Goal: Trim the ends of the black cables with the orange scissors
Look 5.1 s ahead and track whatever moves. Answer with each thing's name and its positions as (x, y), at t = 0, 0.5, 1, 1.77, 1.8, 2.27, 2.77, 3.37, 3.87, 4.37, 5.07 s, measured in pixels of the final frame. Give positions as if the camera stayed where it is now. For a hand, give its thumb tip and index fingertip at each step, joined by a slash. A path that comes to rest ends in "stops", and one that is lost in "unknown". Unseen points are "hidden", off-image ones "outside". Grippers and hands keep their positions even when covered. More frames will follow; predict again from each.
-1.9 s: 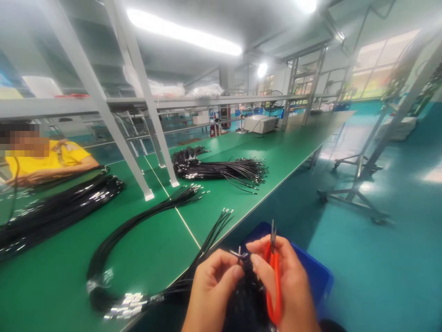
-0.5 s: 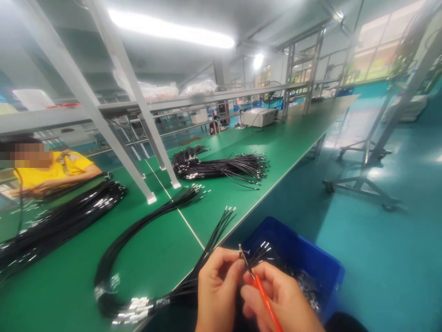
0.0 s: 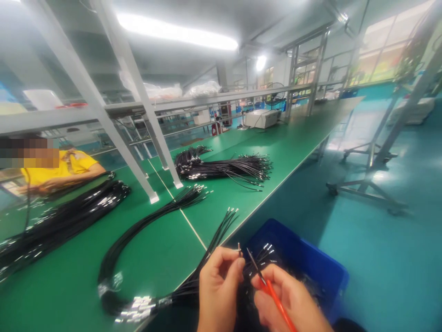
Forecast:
orange-handled scissors: (269, 289) (264, 291) (267, 282) (270, 269) (271, 268) (284, 267) (294, 264) (297, 273) (298, 275) (300, 278) (301, 270)
black cable with stripped end: (240, 257) (244, 259) (248, 257) (248, 259) (248, 259) (261, 261) (264, 260) (263, 261) (260, 262) (273, 269) hidden
left hand: (242, 257)/(243, 262) (244, 260)/(246, 263) (247, 257)/(249, 264) (248, 259)/(250, 268) (247, 259)/(249, 268) (254, 266)/(261, 277) (255, 264)/(261, 276) (259, 261)/(263, 272) (257, 264)/(259, 276) (267, 273)/(274, 280) (203, 230)/(202, 235)

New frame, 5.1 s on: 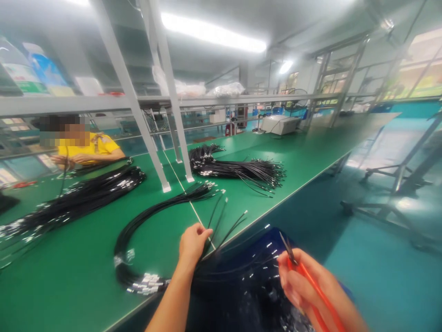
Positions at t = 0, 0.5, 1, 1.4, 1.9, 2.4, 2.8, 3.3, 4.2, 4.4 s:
orange-handled scissors: (307, 279) (295, 276) (287, 269) (280, 272) (279, 269) (274, 264) (275, 264) (275, 270) (265, 291) (256, 288)
black cable with stripped end: (209, 224) (257, 248) (256, 263) (256, 260) (253, 257) (250, 251) (249, 255) (246, 255) (235, 247) (235, 246)
left hand: (209, 225)/(207, 229) (251, 248)/(257, 252) (254, 261)/(253, 273) (262, 265)/(258, 260) (256, 251)/(253, 257) (239, 249)/(251, 242) (245, 260)/(251, 257) (250, 259)/(245, 266) (238, 249)/(236, 251) (239, 250)/(237, 252)
right hand: (282, 264)/(281, 261) (269, 250)/(277, 246) (265, 246)/(274, 241) (263, 251)/(266, 249) (257, 252)/(261, 249) (259, 249)/(261, 246) (256, 247)/(258, 250) (253, 248)/(262, 246) (243, 281)/(247, 271) (232, 288)/(240, 278)

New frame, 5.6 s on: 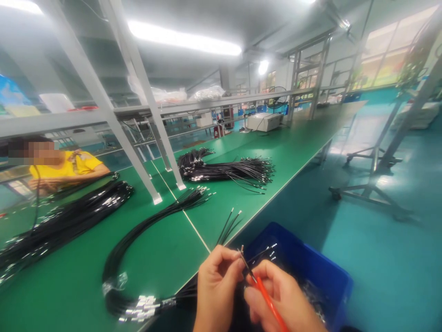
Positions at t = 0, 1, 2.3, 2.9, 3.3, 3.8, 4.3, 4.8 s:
orange-handled scissors: (264, 291) (270, 264) (268, 276) (270, 281) (270, 286) (285, 282) (287, 277) (280, 277)
black cable with stripped end: (240, 255) (254, 263) (247, 256) (239, 256) (239, 255) (253, 258) (253, 261) (261, 262)
left hand: (243, 258)/(242, 263) (252, 263)/(255, 274) (248, 260)/(247, 267) (239, 255)/(239, 262) (240, 257)/(237, 262) (251, 261)/(250, 266) (252, 264)/(249, 272) (252, 262)/(259, 280)
right hand: (236, 288)/(249, 285) (250, 248)/(260, 241) (253, 259)/(259, 249) (265, 276)/(255, 281) (246, 291)/(258, 282) (270, 289)/(267, 278) (272, 279)/(271, 264) (262, 256)/(272, 252)

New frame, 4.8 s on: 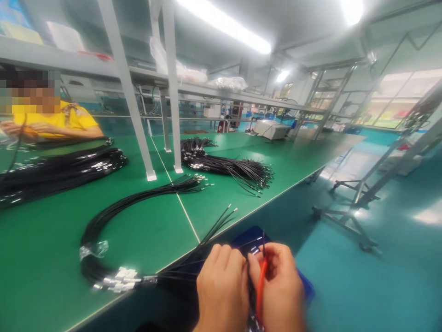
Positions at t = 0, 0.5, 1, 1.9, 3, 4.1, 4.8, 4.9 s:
orange-handled scissors: (262, 277) (268, 284) (261, 281) (262, 281) (307, 269) hidden (259, 265) (260, 262)
black cable with stripped end: (247, 259) (234, 249) (236, 254) (237, 254) hidden hidden hidden hidden
black cable with stripped end: hidden hidden hidden hidden (219, 225) (215, 228) (240, 251) (240, 253)
left hand: (238, 258)/(241, 276) (234, 252)/(230, 259) (236, 259)/(230, 263) (234, 257)/(231, 264) (213, 227)/(218, 230) (207, 233)/(206, 234) (236, 255)/(240, 256) (235, 254)/(236, 258)
right hand: (250, 254)/(259, 252) (262, 293)/(250, 286) (254, 285)/(246, 281) (260, 284)/(245, 287) (290, 243)/(289, 244) unknown

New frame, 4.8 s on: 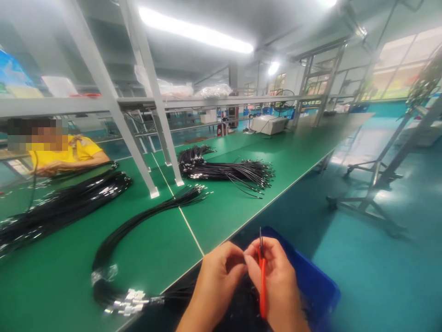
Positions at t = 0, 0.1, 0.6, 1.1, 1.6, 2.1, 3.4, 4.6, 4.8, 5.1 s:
orange-handled scissors: (262, 272) (264, 269) (265, 271) (265, 271) (257, 273) (256, 267) (254, 262) (247, 297) (243, 293) (238, 288)
black cable with stripped end: (244, 258) (244, 261) (243, 267) (241, 269) (236, 262) (236, 259) (229, 257) (216, 251) (216, 251) (223, 255)
left hand: (241, 262)/(246, 264) (240, 263)/(241, 266) (242, 266)/(238, 274) (244, 273)/(235, 280) (239, 262)/(235, 265) (236, 253)/(233, 257) (230, 263)/(234, 267) (219, 252)/(218, 256) (220, 253)/(219, 256) (223, 258)/(224, 263)
right hand: (242, 251)/(251, 245) (245, 247)/(255, 244) (244, 251)/(254, 246) (241, 252)/(250, 249) (239, 257)/(244, 255) (239, 255)/(242, 252) (237, 249)/(240, 250) (226, 285)/(230, 274) unknown

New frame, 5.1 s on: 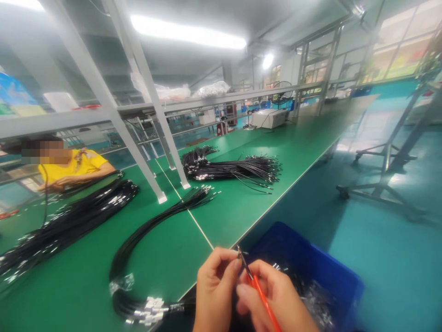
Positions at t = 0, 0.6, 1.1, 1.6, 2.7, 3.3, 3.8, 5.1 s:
orange-handled scissors: (259, 289) (264, 286) (260, 286) (269, 288) (269, 279) (271, 282) (287, 268) (293, 276)
black cable with stripped end: (239, 255) (237, 251) (239, 254) (241, 251) (237, 252) (239, 252) (250, 252) (230, 235)
left hand: (240, 259)/(241, 264) (237, 253)/(237, 256) (238, 256)/(240, 259) (240, 253)/(242, 258) (237, 254)/(237, 260) (240, 256)/(240, 260) (244, 256)/(251, 261) (229, 225)/(229, 224)
right hand: (231, 283)/(239, 284) (238, 285)/(248, 282) (237, 285)/(246, 281) (249, 281)/(256, 276) (263, 279)/(250, 280) (248, 287)/(254, 281) (268, 266)/(266, 257) (282, 268)/(280, 259)

